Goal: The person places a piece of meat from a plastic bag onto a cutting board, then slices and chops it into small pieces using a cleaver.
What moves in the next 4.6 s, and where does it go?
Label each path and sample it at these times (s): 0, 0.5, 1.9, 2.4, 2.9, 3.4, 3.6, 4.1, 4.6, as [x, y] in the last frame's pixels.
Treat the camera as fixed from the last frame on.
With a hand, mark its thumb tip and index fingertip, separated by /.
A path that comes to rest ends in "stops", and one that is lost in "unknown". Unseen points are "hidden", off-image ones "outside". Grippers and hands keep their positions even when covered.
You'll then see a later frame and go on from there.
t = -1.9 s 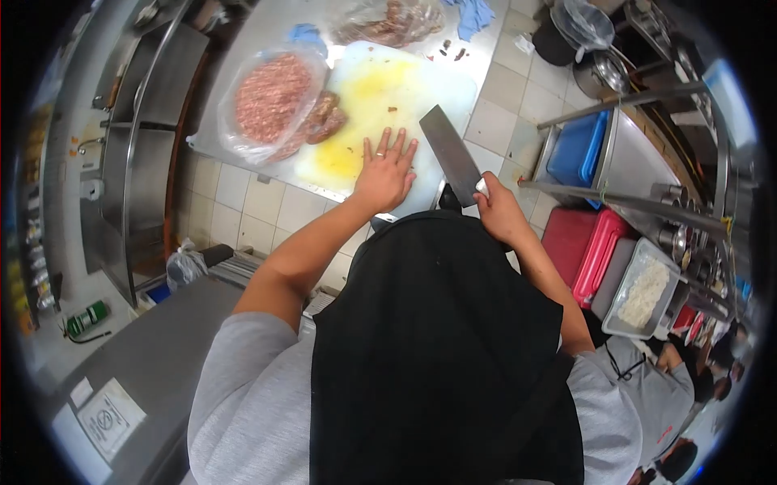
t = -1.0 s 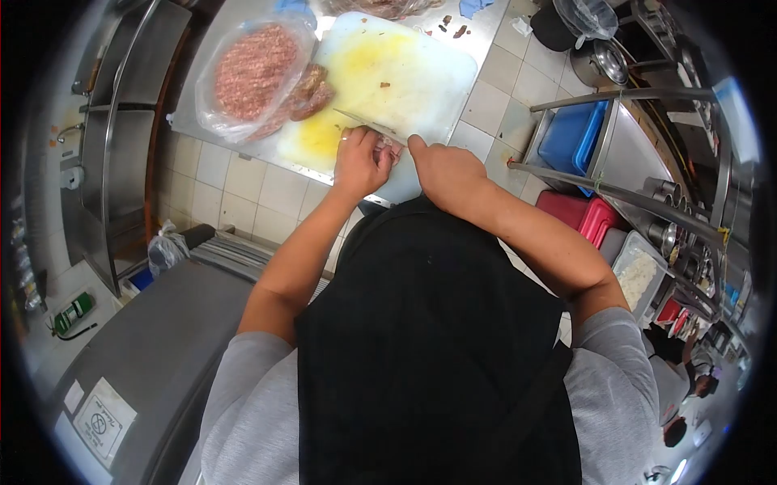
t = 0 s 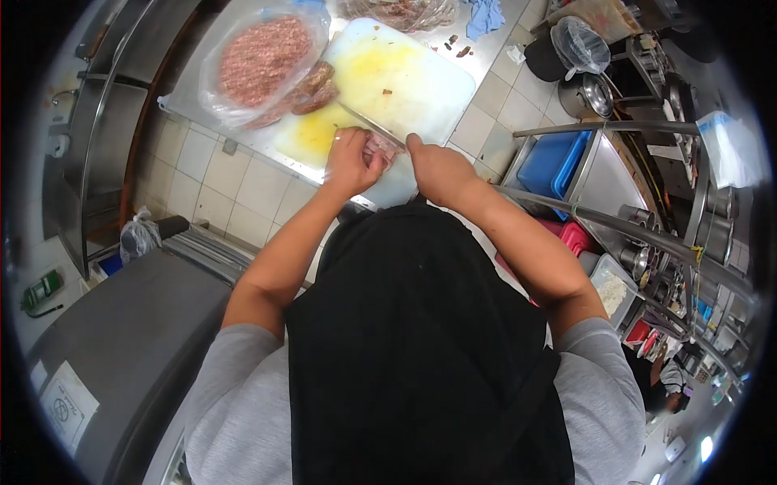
steel cleaver: [380, 127] [376, 131] [376, 145] [378, 150] [380, 146] [390, 130] [390, 128] [386, 133] [385, 134]
small pink piece of meat: [380, 147] [376, 152] [373, 157] [373, 157] [364, 161] [364, 170] [369, 167] [371, 156] [374, 164]
left hand: [378, 152]/[370, 136] [373, 154]/[367, 140] [365, 162]/[362, 147] [366, 161]/[362, 149] [362, 162]/[351, 147] [364, 174]/[343, 151] [373, 176]/[362, 148] [390, 168]/[357, 144] [367, 199]/[340, 197]
right hand: [425, 166]/[420, 154] [422, 169]/[416, 155] [424, 179]/[419, 166] [425, 188]/[421, 170] [424, 168]/[417, 154] [428, 144]/[416, 127] [426, 141]/[414, 125] stops

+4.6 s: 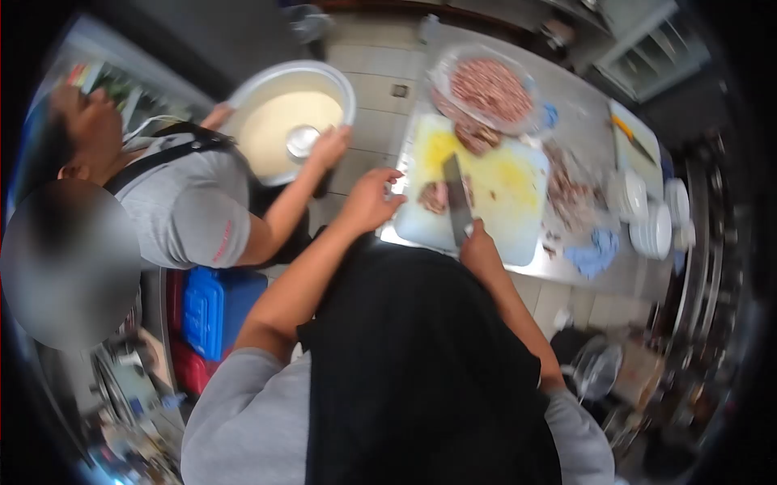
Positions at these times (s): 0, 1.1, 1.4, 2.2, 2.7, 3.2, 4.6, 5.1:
steel cleaver: [459, 204] [450, 186] [446, 181] [447, 193] [443, 183] [443, 184] [433, 177] [445, 184]
small pink piece of meat: [435, 196] [443, 197] [445, 198] [441, 198] [442, 196] [438, 196] [446, 191] [459, 193]
left hand: [403, 199]/[398, 177] [433, 192]/[440, 186] [433, 192]/[440, 187] [430, 192]/[439, 185] [432, 190]/[436, 185] [427, 191]/[431, 186] [415, 193]/[428, 187] [415, 187]/[425, 191]
right hand: [468, 239]/[474, 224] [453, 236]/[458, 226] [448, 230]/[454, 222] [452, 234]/[458, 224] [449, 232]/[456, 222] [444, 232]/[451, 222] [436, 222]/[445, 210] [449, 234]/[461, 218]

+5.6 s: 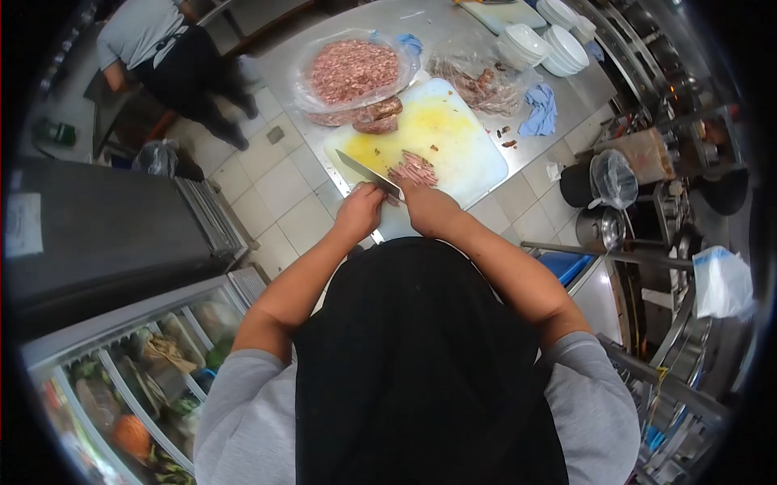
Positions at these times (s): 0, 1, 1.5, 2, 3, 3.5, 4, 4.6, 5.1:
steel cleaver: [374, 177] [453, 171] [481, 250] [489, 213] [438, 184] [440, 174] [421, 153] stops
small pink piece of meat: [409, 173] [414, 178] [419, 188] [429, 180] [418, 182] stops
left hand: [376, 204]/[385, 196] [384, 196]/[389, 186] [398, 214]/[438, 186] [431, 190]/[436, 165] [425, 197]/[412, 155] [416, 175]/[415, 169] [416, 177]/[415, 171] [413, 176]/[411, 170] [410, 176]/[407, 168]
right hand: [419, 208]/[412, 194] [467, 212]/[471, 198] [474, 284]/[479, 281] [491, 250]/[497, 242] [464, 225]/[464, 212] [464, 216]/[465, 203] [449, 198]/[448, 183] [457, 201]/[455, 188] [453, 203]/[451, 188]

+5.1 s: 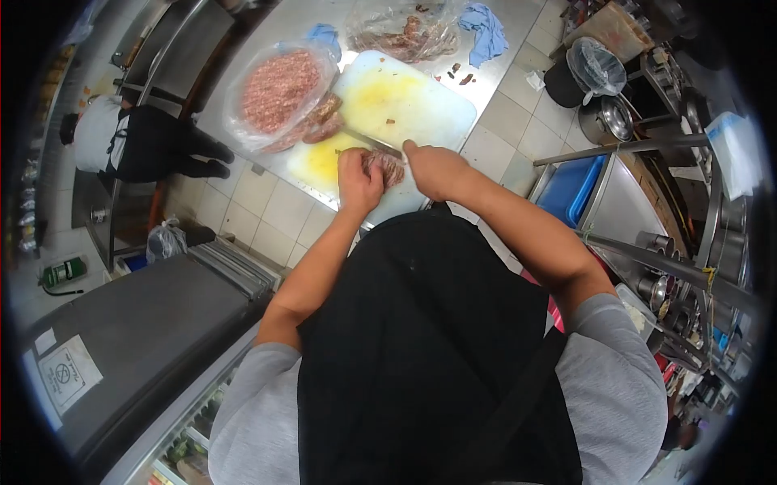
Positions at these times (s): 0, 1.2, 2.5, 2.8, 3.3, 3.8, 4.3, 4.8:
steel cleaver: [375, 141] [391, 162] [366, 153] [368, 159] [365, 159] [359, 159] [357, 163] [351, 167]
small pink piece of meat: [385, 167] [384, 165] [377, 168] [380, 166] [377, 167] [373, 170] stops
left hand: [375, 162]/[369, 156] [371, 166]/[369, 162] [365, 174]/[359, 169] [368, 174]/[366, 170] [368, 179]/[362, 171] [368, 182]/[360, 173] [366, 183]/[360, 177] [365, 188]/[358, 180]
right hand: [425, 171]/[418, 157] [443, 191]/[436, 176] [413, 178]/[408, 164] [417, 184]/[414, 170] [414, 182]/[409, 169] [406, 178]/[400, 162] [406, 182]/[399, 167] [400, 186]/[395, 172]

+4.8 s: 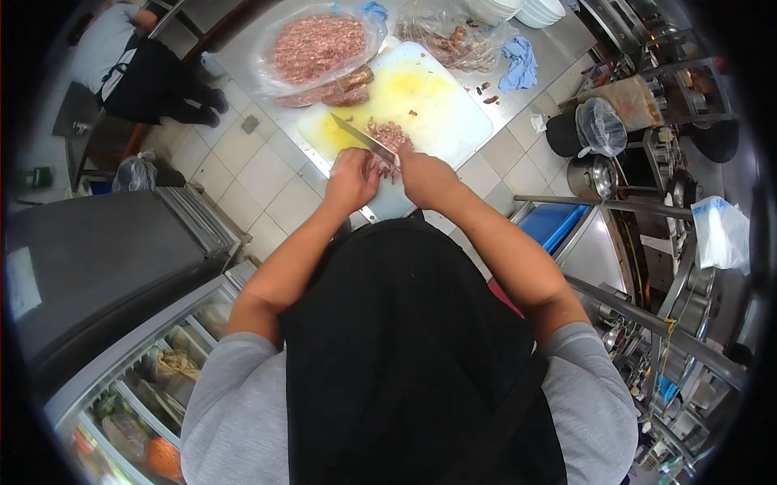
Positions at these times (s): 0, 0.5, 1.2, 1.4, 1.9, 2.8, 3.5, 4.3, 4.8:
steel cleaver: [369, 142] [364, 145] [368, 159] [351, 148] [350, 163] [430, 177] [348, 99] [413, 169] [403, 160]
small pink piece of meat: [386, 148] [386, 148] [387, 148] [389, 143] [387, 148] [405, 158] [342, 26] hidden hidden
long brown chunk of meat: [347, 90] [347, 90] [347, 90] [347, 90] [347, 90] [347, 90] [347, 90] [355, 89] [342, 109]
left hand: [373, 167]/[369, 157] [369, 171]/[368, 160] [364, 175]/[362, 168] [361, 172]/[360, 165] [339, 177]/[336, 169] [411, 192]/[425, 145] [335, 12]/[330, 7] [346, 96]/[352, 84] [349, 125]/[342, 112]
right hand: [411, 175]/[409, 160] [410, 177]/[406, 164] [412, 192]/[409, 180] [397, 179]/[393, 165] [392, 191]/[389, 180] [427, 205]/[426, 208] [365, 133]/[363, 129] [417, 214]/[429, 199] [421, 201]/[425, 187]

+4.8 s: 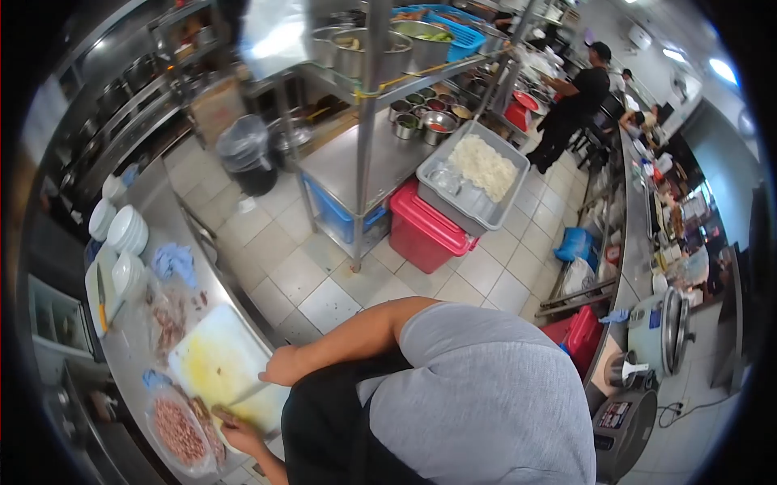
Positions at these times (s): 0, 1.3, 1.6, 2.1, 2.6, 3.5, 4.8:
steel cleaver: [248, 393] [231, 371] [231, 373] [226, 374] [237, 374] stops
long brown chunk of meat: [226, 417] [253, 379] [252, 377] [246, 377] [248, 397] stops
left hand: [234, 418]/[226, 420] [250, 371]/[242, 367] [254, 363]/[250, 360] [250, 362]/[239, 354] [253, 365]/[245, 361] stops
right hand: [279, 379]/[270, 373] [270, 367]/[261, 357] [271, 368]/[266, 361] [256, 364]/[238, 353] [262, 365]/[248, 362] [253, 360]/[208, 332] [200, 303]/[200, 364]

